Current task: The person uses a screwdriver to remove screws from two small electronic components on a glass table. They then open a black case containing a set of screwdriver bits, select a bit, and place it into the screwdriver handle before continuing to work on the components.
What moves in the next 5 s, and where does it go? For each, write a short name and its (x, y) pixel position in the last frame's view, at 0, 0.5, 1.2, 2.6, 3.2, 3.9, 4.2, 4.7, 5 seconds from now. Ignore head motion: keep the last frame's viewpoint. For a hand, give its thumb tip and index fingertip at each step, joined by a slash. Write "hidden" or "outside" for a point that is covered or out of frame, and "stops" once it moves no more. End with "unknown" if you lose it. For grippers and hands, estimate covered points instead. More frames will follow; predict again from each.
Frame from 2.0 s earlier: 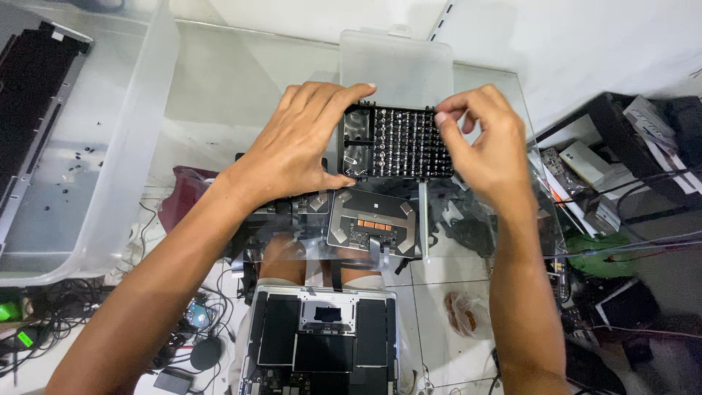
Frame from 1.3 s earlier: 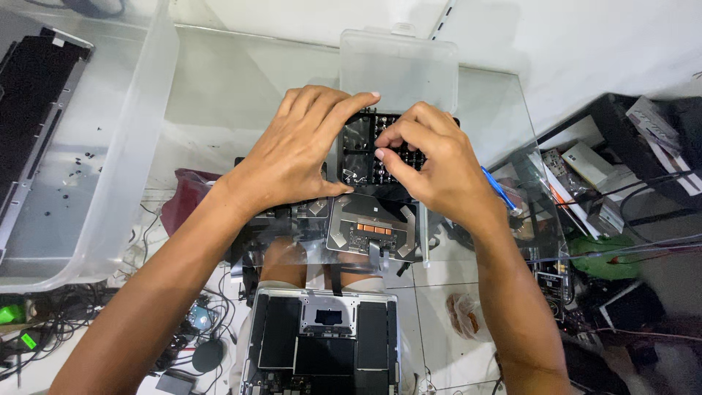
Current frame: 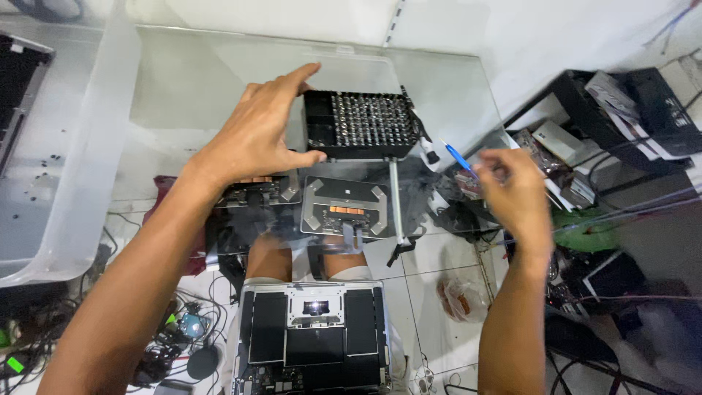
black screwdriver bit case with clear lid: (358, 123) (347, 115) (342, 27) (473, 100) (476, 105) (462, 105) stops
left hand: (322, 161)/(317, 68) (309, 153)/(299, 57) (292, 79)/outside (445, 124)/(461, 33) (446, 132)/(465, 41) (256, 56)/(267, 49) (230, 62)/(238, 61) (247, 75)/(254, 69) (252, 76)/(261, 72)
right hand: (479, 168)/(482, 157) (457, 139)/(452, 136) (437, 27)/(437, 40) (521, 106)/(516, 112) (523, 109)/(516, 115) (433, 110)/(428, 110) (340, 119)/(319, 108) (396, 177)/(370, 159) (420, 216)/(394, 193)

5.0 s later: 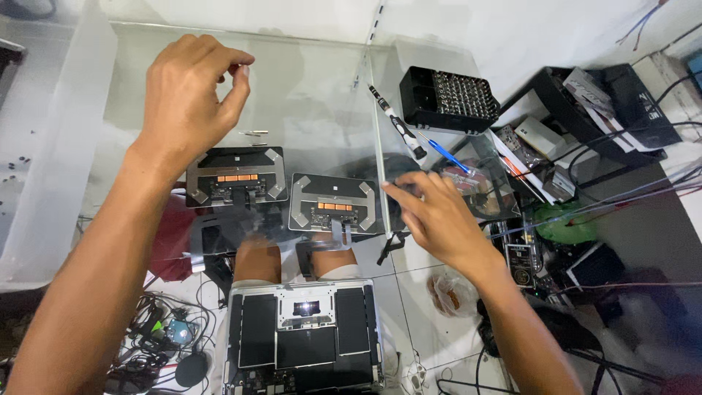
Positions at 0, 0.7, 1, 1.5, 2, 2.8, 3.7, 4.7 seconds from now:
left hand: (238, 69)/(248, 64) (254, 77)/(264, 73) (262, 78)/(270, 75) (327, 175)/(337, 162) (323, 172)/(324, 166) (326, 169)/(327, 164) (321, 175)/(317, 175) (315, 180)/(314, 183)
right hand: (410, 209)/(385, 185) (414, 230)/(411, 227) (413, 232)/(412, 228) (331, 174)/(334, 186) (338, 170)/(333, 171) (338, 178)/(336, 166) (380, 189)/(375, 188) (379, 193)/(379, 191)

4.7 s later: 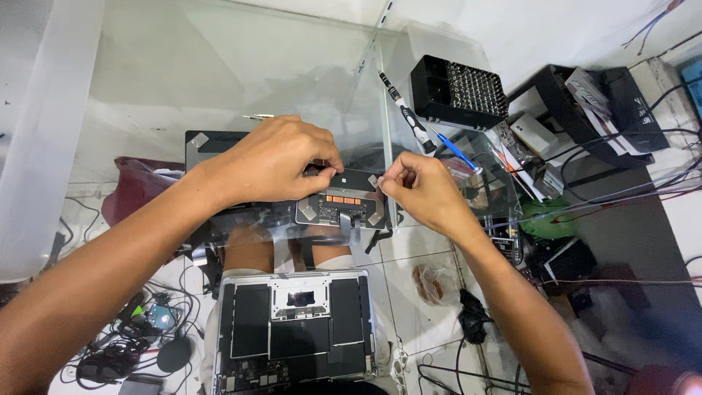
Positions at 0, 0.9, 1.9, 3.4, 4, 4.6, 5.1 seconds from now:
left hand: (326, 173)/(325, 176) (326, 169)/(328, 171) (202, 62)/(222, 53) (335, 136)/(353, 131) (403, 182)/(407, 181) (411, 205)/(420, 199) (353, 163)/(354, 171)
right hand: (386, 187)/(386, 185) (398, 189)/(386, 184) (368, 125)/(342, 106) (431, 230)/(436, 214) (435, 230)/(433, 231) (405, 190)/(405, 198) (359, 152)/(355, 153)

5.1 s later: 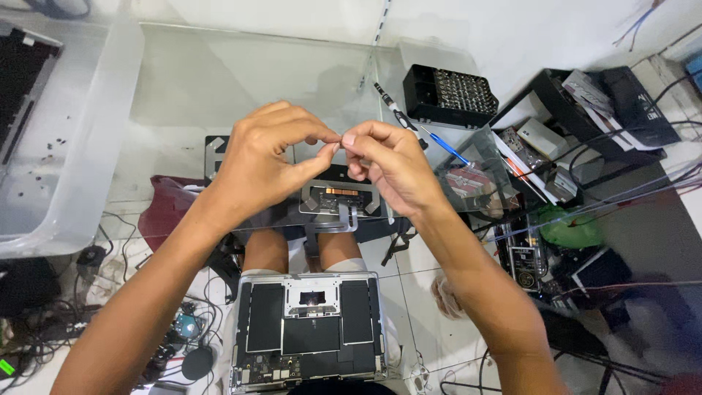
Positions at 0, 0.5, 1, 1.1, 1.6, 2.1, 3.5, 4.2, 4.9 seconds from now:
left hand: (336, 144)/(335, 149) (252, 147)/(255, 141) (274, 188)/(285, 187) (279, 191)/(286, 191) (288, 192)/(291, 196) (290, 191)/(293, 194) (194, 143)/(196, 126) (196, 147)/(199, 127) (221, 175)/(178, 139)
right hand: (347, 141)/(345, 143) (313, 161)/(317, 160) (306, 166)/(312, 166) (307, 166)/(313, 166) (303, 168)/(310, 165) (302, 169)/(310, 165) (353, 153)/(345, 147) (295, 143)/(290, 139) (303, 130)/(292, 138)

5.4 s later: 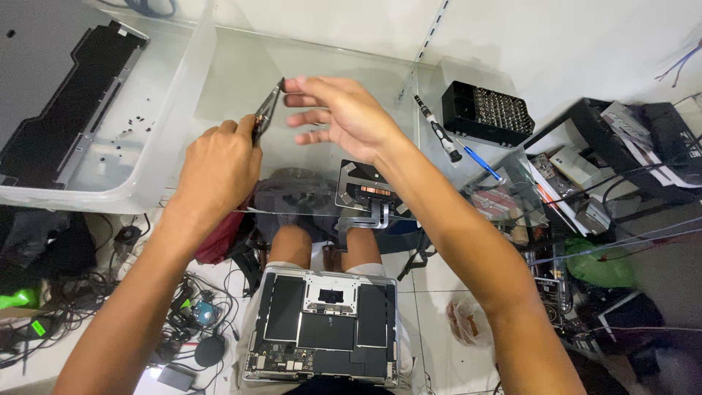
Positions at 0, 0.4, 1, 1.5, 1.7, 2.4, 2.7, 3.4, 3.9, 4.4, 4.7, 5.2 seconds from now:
black screwdriver bit case with clear lid: (488, 113) (488, 113) (488, 113) (488, 113) (488, 113) (488, 113) (488, 113) (488, 113) (488, 113) (488, 113) (489, 114) (500, 102)
laptop trackpad with black ribbon cable: (267, 111) (256, 97) (266, 153) (263, 156) (263, 162) (277, 155) (290, 158) stops
silver screwdriver bit: (314, 121) (314, 121) (314, 121) (314, 121) (314, 121) (314, 121) (314, 120) (355, 106) (364, 132) hidden hidden hidden
left hand: (252, 150)/(252, 121) (244, 121)/(244, 89) (242, 180)/(234, 145) (233, 187)/(231, 148) (232, 193)/(231, 153) (231, 189)/(242, 152) (281, 138)/(283, 128) (308, 123)/(309, 121) (305, 121)/(307, 120) (424, 86)/(424, 98) (449, 97)/(447, 111) (463, 80)/(459, 88)
right hand: (297, 80)/(285, 89) (280, 80)/(284, 64) (290, 157)/(295, 141) (269, 192)/(291, 143) (272, 197)/(291, 146) (333, 116)/(324, 110) (324, 119)/(326, 119) (363, 109)/(360, 114) (369, 136)/(373, 130) (533, 102)/(533, 114) (532, 112)/(521, 120) (542, 97)/(539, 116)

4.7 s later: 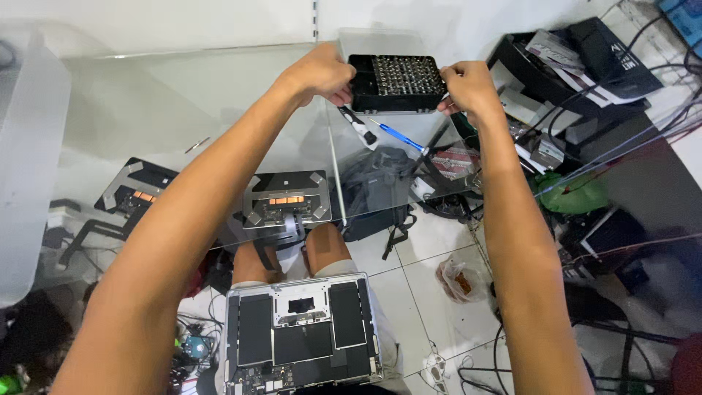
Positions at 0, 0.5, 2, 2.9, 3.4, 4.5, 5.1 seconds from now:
black screwdriver bit case with clear lid: (397, 82) (402, 68) (248, 51) (216, 45) (214, 46) (248, 56) (272, 120)
black and silver screwdriver: (358, 125) (358, 125) (358, 125) (349, 104) (396, 66) (363, 112) (363, 112)
small blue screwdriver: (400, 136) (400, 136) (400, 136) (367, 100) (427, 69) (407, 154) (450, 153)
left hand: (347, 76)/(350, 91) (354, 54)/(353, 64) (187, 60)/(195, 42) (146, 55)/(164, 41) (138, 54)/(156, 41) (178, 73)/(200, 50) (205, 140)/(199, 105)
right hand: (443, 69)/(436, 80) (446, 51)/(448, 72) (380, 81)/(376, 79) (354, 112)/(370, 120) (406, 78)/(404, 82) (404, 156)/(390, 149) (425, 148)/(423, 161)

